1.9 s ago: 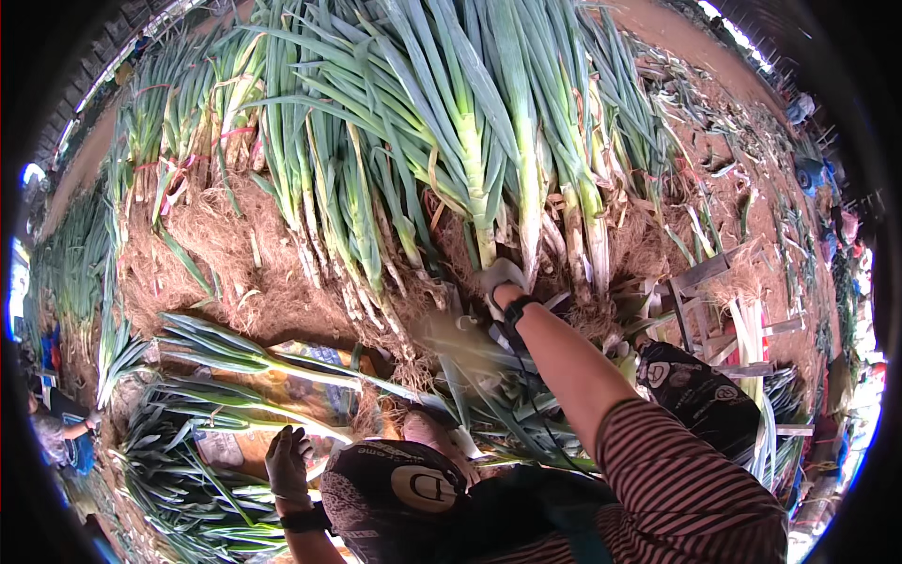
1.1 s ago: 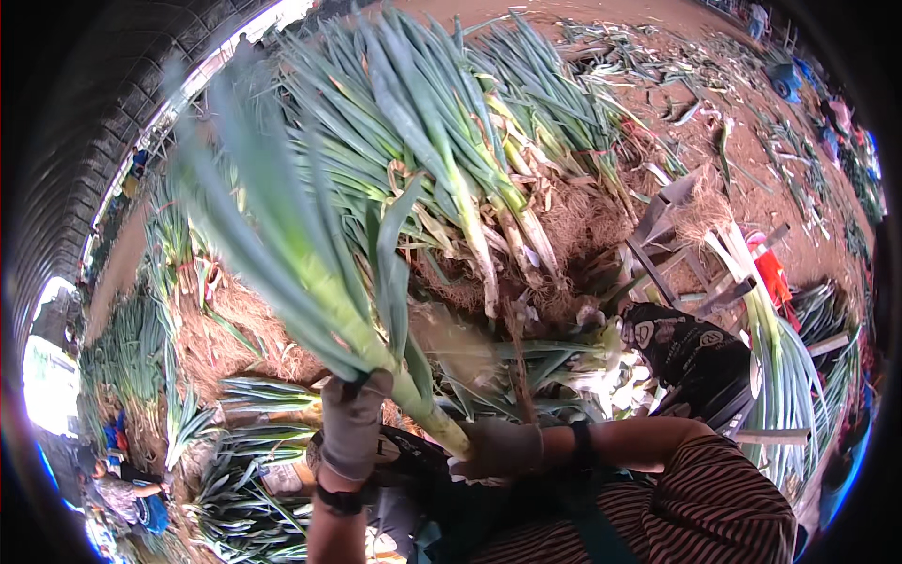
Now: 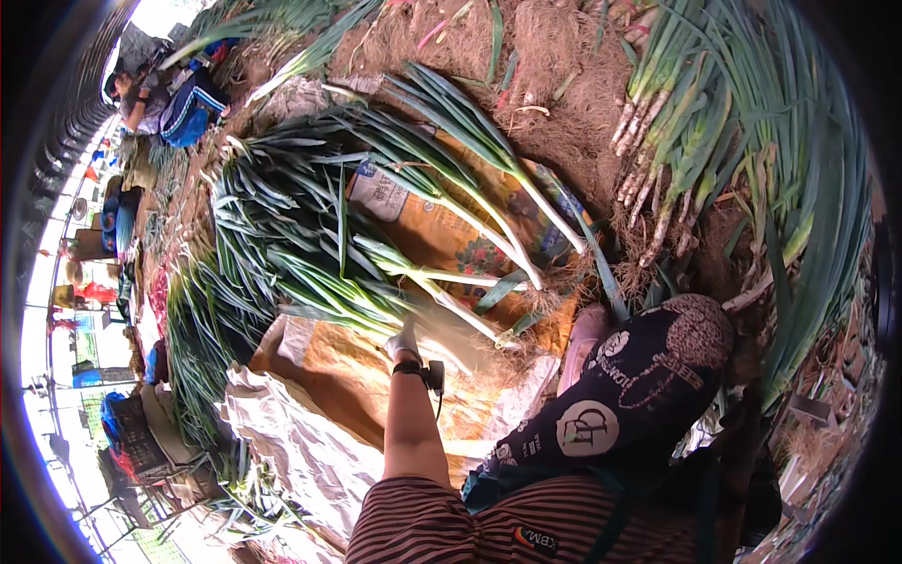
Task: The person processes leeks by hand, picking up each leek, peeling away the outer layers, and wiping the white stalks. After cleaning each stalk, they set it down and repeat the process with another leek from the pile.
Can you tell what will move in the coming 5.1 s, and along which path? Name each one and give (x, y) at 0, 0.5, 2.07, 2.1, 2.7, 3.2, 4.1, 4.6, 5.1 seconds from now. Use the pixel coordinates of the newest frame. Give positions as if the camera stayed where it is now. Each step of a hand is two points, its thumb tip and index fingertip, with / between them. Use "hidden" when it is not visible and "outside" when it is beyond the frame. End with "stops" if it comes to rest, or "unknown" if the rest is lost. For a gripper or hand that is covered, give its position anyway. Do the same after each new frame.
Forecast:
large thick leek: (792, 331) (786, 327) (794, 335) (800, 342) (751, 231) (760, 200) (765, 169) (717, 159) (759, 163)
bunch of peeled leeks: (359, 313) (368, 302) (411, 180) stops
left hand: (408, 315)/(395, 339) (426, 322)/(411, 328) (777, 391)/(786, 346) (794, 411)/(805, 365) (746, 267)/(741, 257) (766, 238)/(757, 224) (758, 305)/(759, 304) (721, 435)/(720, 437) (719, 340)/(698, 344)
right hand: (745, 342)/(744, 338) (710, 412)/(736, 376) (744, 408)/(764, 388) (746, 414)/(763, 391) (735, 430)/(725, 430) (753, 418)/(787, 395) (715, 400)/(727, 385) (733, 366)/(746, 342) (722, 422)/(737, 397)

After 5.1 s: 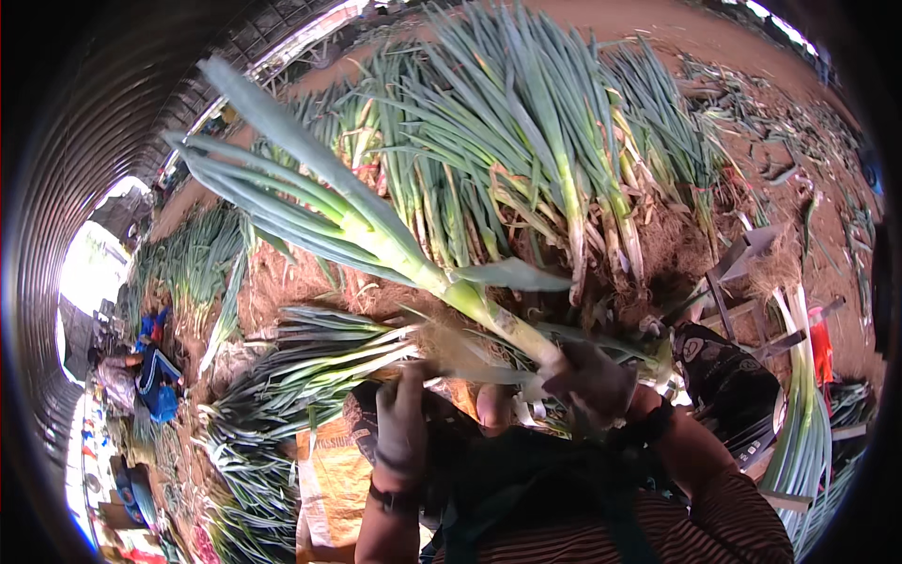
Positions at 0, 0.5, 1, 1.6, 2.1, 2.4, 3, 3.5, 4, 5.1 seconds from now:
large thick leek: (395, 254) (385, 265) (383, 274) (394, 262) (415, 292) (462, 293) (468, 322) (453, 329) (469, 318) (502, 292)
left hand: (417, 370)/(445, 374) (451, 335)/(461, 332) (444, 352)/(456, 351) (456, 338)/(466, 335) (410, 308)/(439, 282) (481, 312)/(497, 294) (483, 346)/(511, 327) (465, 357)/(510, 333) (492, 331)/(505, 321) (518, 335)/(511, 317)
right hand: (554, 392)/(545, 368) (546, 393)/(548, 366) (539, 409)/(532, 375) (546, 399)/(545, 377) (576, 452)/(570, 430) (534, 358)/(537, 323) (569, 374)/(575, 382) (556, 363)/(554, 363) (622, 379)/(624, 361) (583, 449)/(580, 427)

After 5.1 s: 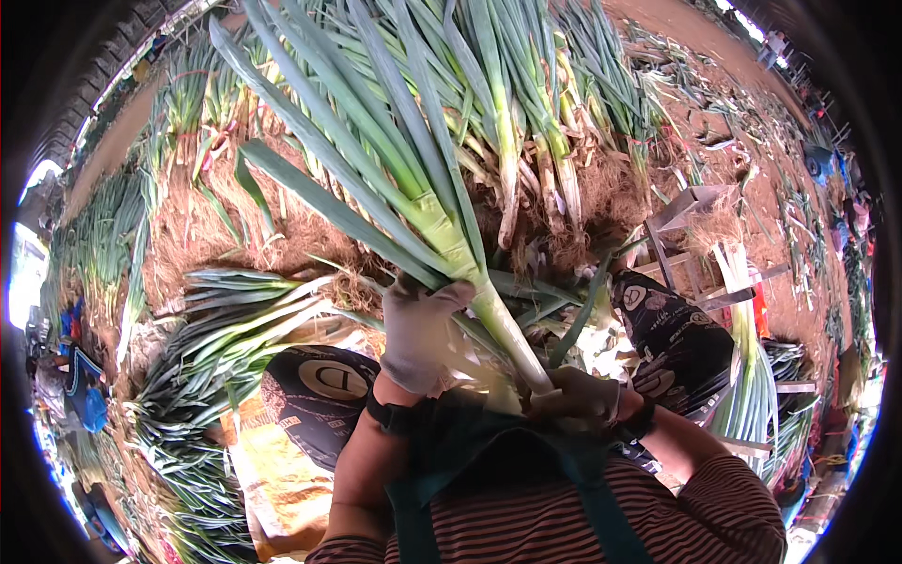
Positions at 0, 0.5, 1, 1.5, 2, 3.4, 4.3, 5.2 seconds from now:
large thick leek: (440, 233) (387, 175) (373, 200) (348, 165) (274, 291) (325, 284) (322, 298) (318, 284)
left hand: (465, 284)/(455, 262) (410, 244)/(414, 232) (533, 341)/(516, 332) (333, 304)/(363, 278) (261, 245)/(270, 254) (276, 256)/(289, 264) (268, 269)/(275, 279) (289, 241)/(300, 252)
right hand: (540, 407)/(531, 383) (524, 338)/(537, 317) (506, 300)/(510, 281) (502, 286)/(523, 263) (477, 361)/(484, 331) (487, 342)/(507, 280) (637, 326)/(632, 306) (509, 339)/(477, 247)

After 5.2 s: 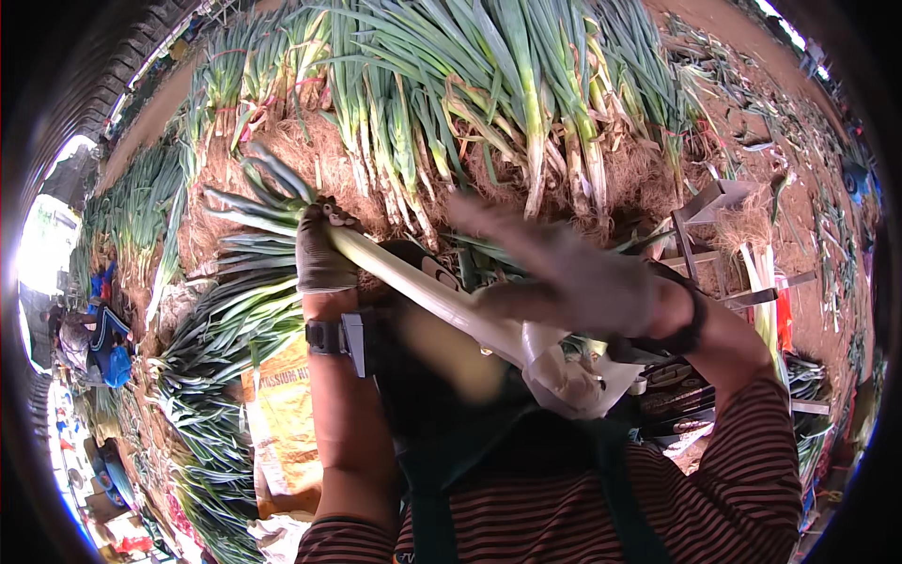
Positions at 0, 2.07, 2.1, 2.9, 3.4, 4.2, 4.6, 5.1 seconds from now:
large thick leek: (341, 240) (273, 319) (272, 324) (285, 341) (278, 348) (284, 396) (179, 327) hidden
left hand: (317, 199)/(326, 209) (228, 299)/(240, 303) (227, 308)/(238, 309) (271, 352)/(276, 331) (261, 371)/(249, 341) (249, 388)/(250, 406) (155, 342)/(158, 321) (269, 428)/(265, 426)
right hand: (502, 293)/(480, 204) (486, 288)/(494, 268) (481, 291)/(490, 273) (474, 293)/(483, 280) (464, 301)/(479, 286) (500, 255)/(503, 259) (542, 372)/(542, 344) (574, 258)/(582, 252)

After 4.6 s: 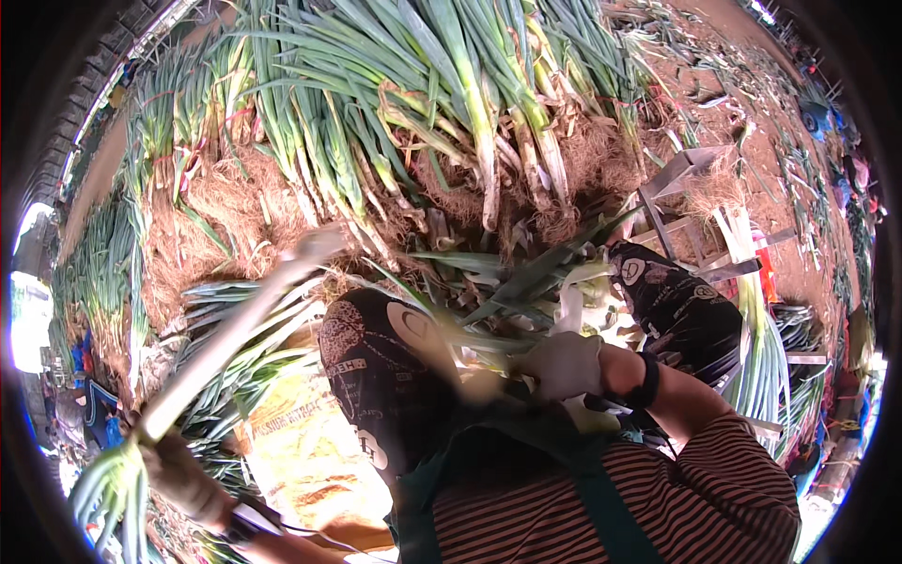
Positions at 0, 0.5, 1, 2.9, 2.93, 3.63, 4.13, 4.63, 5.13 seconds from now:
leek with a withered brown leaf: (533, 110) (533, 110) (540, 108) (579, 183) (575, 185) (493, 208) (544, 126) (392, 212) (364, 230)
left hand: (141, 442)/(137, 420) (273, 484)/(269, 482) (194, 381)/(189, 365) (505, 289)/(516, 258) (504, 290)/(516, 258) (460, 295)/(460, 301) (439, 300)/(414, 289) (351, 180)/(364, 176) (354, 219)/(344, 197)
right hand: (527, 391)/(521, 358) (538, 258)/(545, 249) (545, 175)/(562, 177) (593, 194)/(536, 196) (590, 196)/(535, 198) (508, 216)/(484, 227) (571, 67)/(539, 92) (432, 176)/(425, 199) (596, 248)/(615, 241)

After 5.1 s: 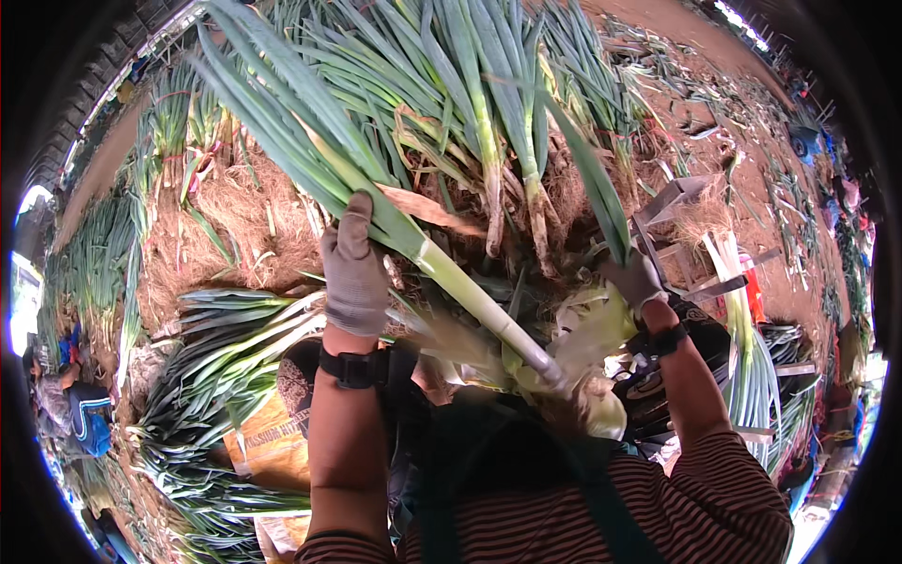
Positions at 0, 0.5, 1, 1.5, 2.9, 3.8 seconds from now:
leek with a withered brown leaf: (402, 233) (465, 245) (452, 257) (425, 259) (321, 314) (258, 346)
left hand: (390, 223)/(379, 204) (444, 202)/(452, 218) (481, 242)/(472, 215) (434, 229)/(421, 202) (264, 263)/(280, 271) (214, 327)/(230, 332)
right hand: (597, 269)/(614, 264) (539, 353)/(544, 328) (534, 327)/(538, 322) (501, 335)/(505, 312) (501, 344)/(472, 409) (520, 392)/(513, 377)

